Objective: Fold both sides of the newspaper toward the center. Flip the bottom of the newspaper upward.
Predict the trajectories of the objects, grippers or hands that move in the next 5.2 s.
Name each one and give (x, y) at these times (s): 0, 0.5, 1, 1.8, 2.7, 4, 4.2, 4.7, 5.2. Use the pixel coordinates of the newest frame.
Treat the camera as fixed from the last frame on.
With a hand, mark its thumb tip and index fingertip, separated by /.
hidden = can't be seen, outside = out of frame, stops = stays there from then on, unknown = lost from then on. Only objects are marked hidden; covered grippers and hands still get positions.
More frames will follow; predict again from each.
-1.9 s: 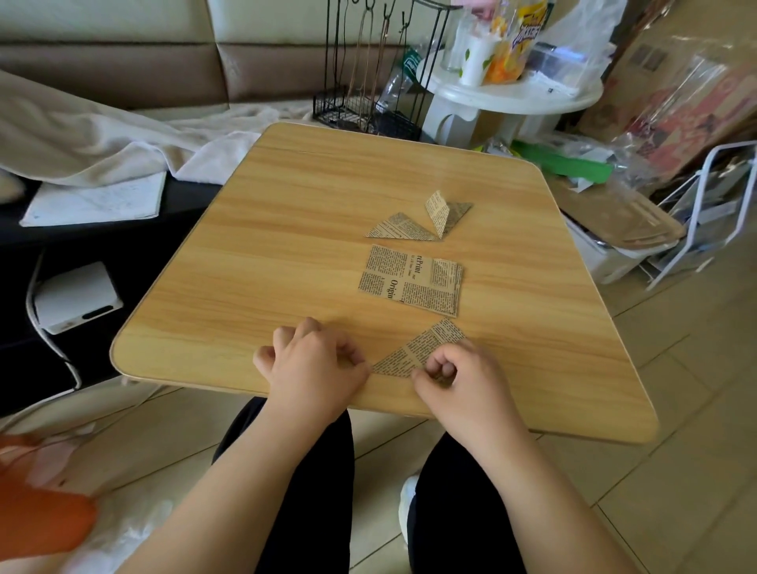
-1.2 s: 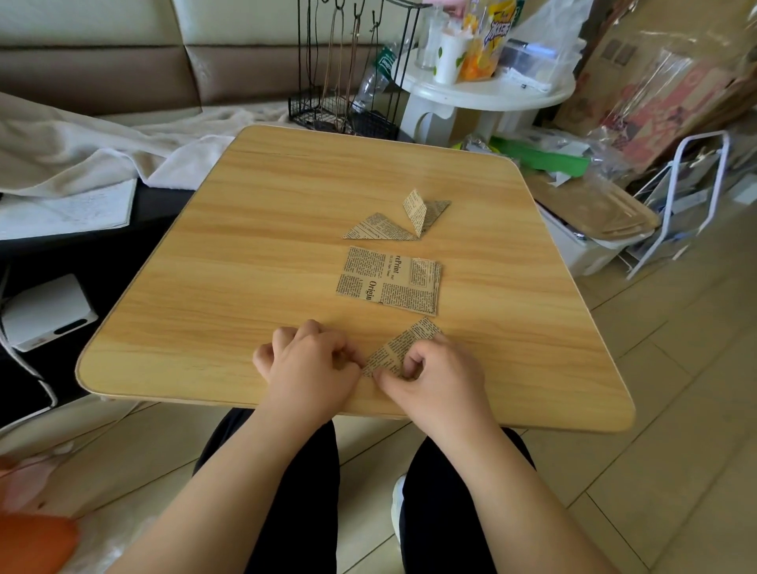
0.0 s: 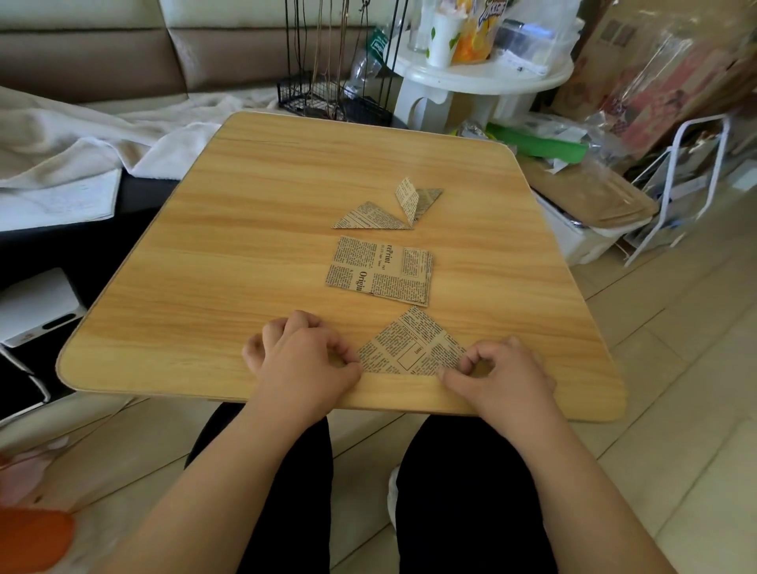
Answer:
folded newspaper-print paper: (410, 348) (411, 347) (403, 348) (362, 401) (417, 365) (408, 312) (401, 317) (395, 319) (388, 324)
left hand: (362, 359)/(356, 363) (359, 358)/(352, 357) (305, 347)/(307, 347) (314, 407)/(362, 383) (350, 417)/(354, 331) (340, 356)/(325, 343) (338, 362)/(323, 346) (363, 360)/(343, 326) (353, 369)/(328, 343)
right hand: (435, 369)/(460, 378) (430, 370)/(428, 344) (400, 413)/(395, 370) (438, 419)/(483, 328) (439, 404)/(435, 367) (432, 335)/(460, 303) (427, 338)/(450, 308) (420, 332)/(443, 300) (419, 328)/(415, 336)

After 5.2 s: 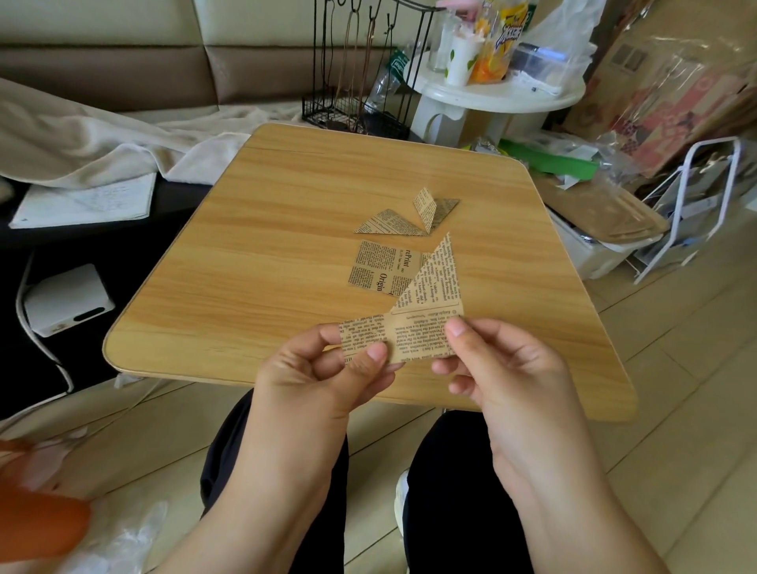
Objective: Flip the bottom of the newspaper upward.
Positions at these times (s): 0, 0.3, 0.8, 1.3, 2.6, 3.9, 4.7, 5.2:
folded newspaper-print paper: (416, 315) (415, 314) (399, 325) (387, 334) (386, 342) (371, 346) (387, 348) (376, 351)
left hand: (386, 354)/(361, 331) (384, 352)/(363, 332) (371, 349)/(351, 327) (367, 361)/(375, 364) (359, 366)/(354, 362) (331, 367)/(350, 363) (350, 364)/(353, 364) (350, 359)/(330, 338)
right hand: (445, 320)/(441, 327) (445, 319)/(443, 331) (415, 329)/(416, 334) (391, 334)/(397, 346) (368, 371)/(387, 369) (366, 368)/(377, 368) (405, 368)/(426, 370) (364, 364)/(372, 325)

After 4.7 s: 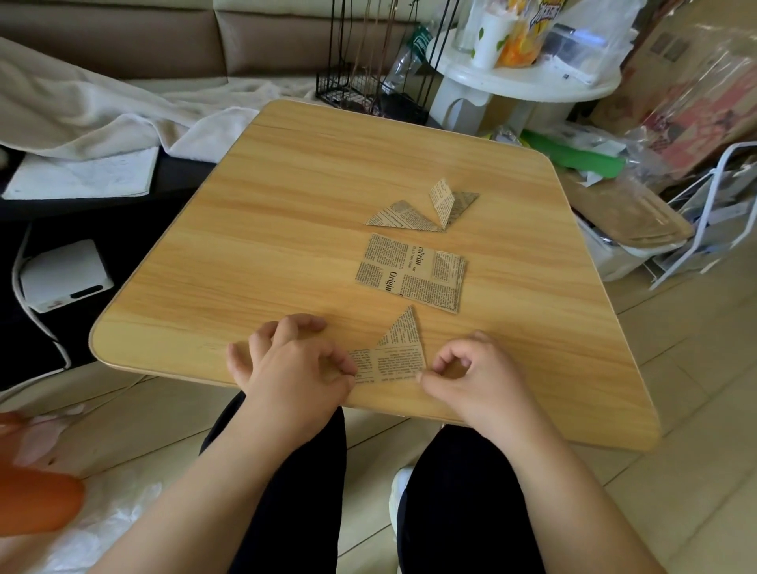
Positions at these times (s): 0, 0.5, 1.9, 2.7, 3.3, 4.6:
folded newspaper-print paper: (394, 354) (381, 356) (451, 374) (482, 342) (462, 340) (447, 352)
left hand: (353, 369)/(356, 370) (353, 363)/(332, 340) (414, 414)/(437, 367) (501, 505)/(485, 435) (463, 468)/(491, 501) (471, 479)/(443, 463)
right hand: (411, 376)/(435, 382) (368, 370)/(379, 328) (467, 440)/(439, 419) (505, 443)/(500, 437) (490, 423)/(497, 420) (464, 406)/(488, 430)

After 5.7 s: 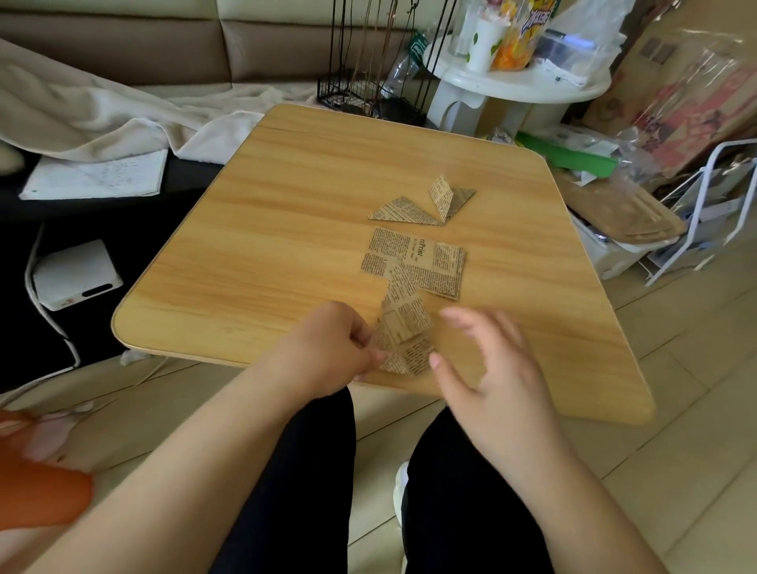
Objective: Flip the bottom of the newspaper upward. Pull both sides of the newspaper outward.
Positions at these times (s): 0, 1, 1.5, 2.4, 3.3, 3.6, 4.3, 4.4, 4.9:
folded newspaper-print paper: (403, 328) (392, 313) (390, 311) (390, 313) (386, 309) (384, 317) (397, 312) (397, 314) (403, 324)
left hand: (385, 352)/(373, 359) (372, 339)/(368, 343) (374, 344)/(364, 347) (364, 341)/(363, 344) (369, 339)/(372, 338) (363, 327)/(359, 332) (369, 326)/(368, 326) (366, 327)/(368, 330) (370, 334)/(384, 330)
right hand: (428, 356)/(437, 306) (399, 365)/(385, 356) (377, 349)/(386, 349) (378, 347)/(387, 350) (389, 350)/(382, 352) (370, 327)/(372, 310) (383, 335)/(394, 337) (393, 334)/(404, 335) (406, 362)/(404, 331)

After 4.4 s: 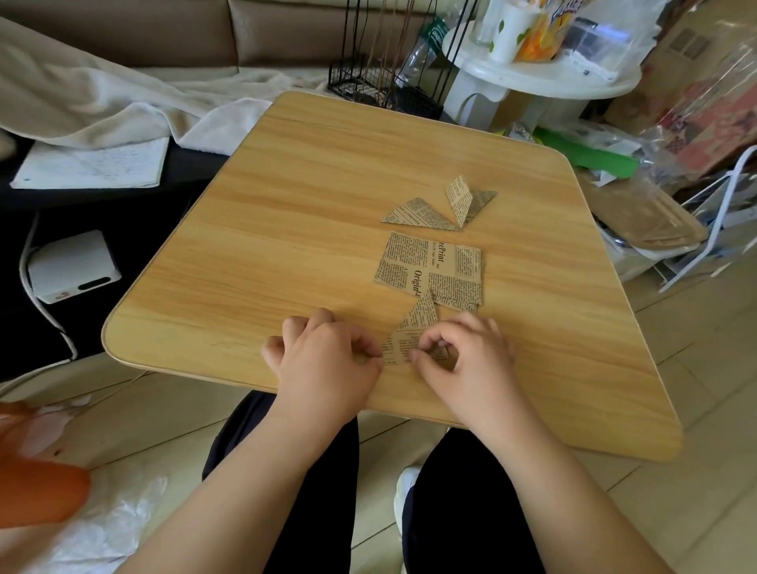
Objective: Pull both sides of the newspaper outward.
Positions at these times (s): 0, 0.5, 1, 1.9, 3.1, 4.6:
folded newspaper-print paper: (410, 331) (418, 343) (426, 368) (414, 356) (422, 298) (420, 213)
newspaper-print sheet with bold heading: (429, 269) (429, 269) (429, 269) (429, 269) (429, 269) (422, 287)
left hand: (377, 344)/(379, 348) (381, 354)/(397, 348) (382, 355)/(369, 387) (377, 352)/(376, 352) (382, 309)/(372, 327) (394, 315)/(422, 270)
right hand: (405, 352)/(418, 355) (421, 388)/(418, 350) (441, 360)/(444, 364) (421, 368)/(435, 375) (448, 327)/(455, 323) (428, 334)/(416, 318)

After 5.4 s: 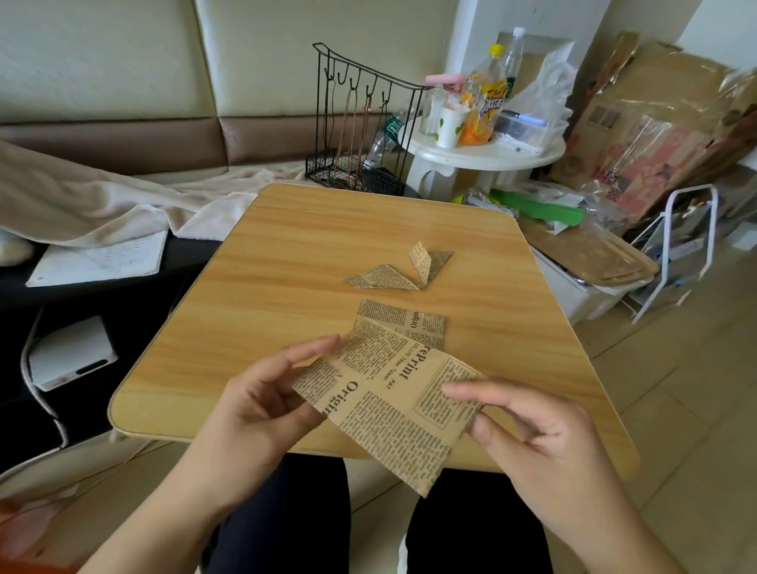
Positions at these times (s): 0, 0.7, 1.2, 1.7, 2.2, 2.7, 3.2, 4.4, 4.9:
newspaper-print sheet with bold heading: (388, 399) (378, 357) (369, 360) (374, 388) (384, 421) (373, 427) (378, 432) (382, 459) (386, 460)
left hand: (342, 412)/(345, 344) (388, 451)/(370, 422) (372, 385)/(320, 386) (377, 432)/(335, 362) (409, 407)/(404, 368) (388, 397)/(399, 361) (396, 401)/(387, 377) (396, 441)/(396, 397) (375, 430)/(392, 395)
right hand: (459, 421)/(441, 388) (461, 427)/(465, 422) (450, 381)/(452, 393) (441, 375)/(470, 358) (431, 386)/(451, 328) (445, 376)/(455, 313) (434, 369)/(455, 329) (432, 380)/(427, 402) (440, 390)/(431, 408)

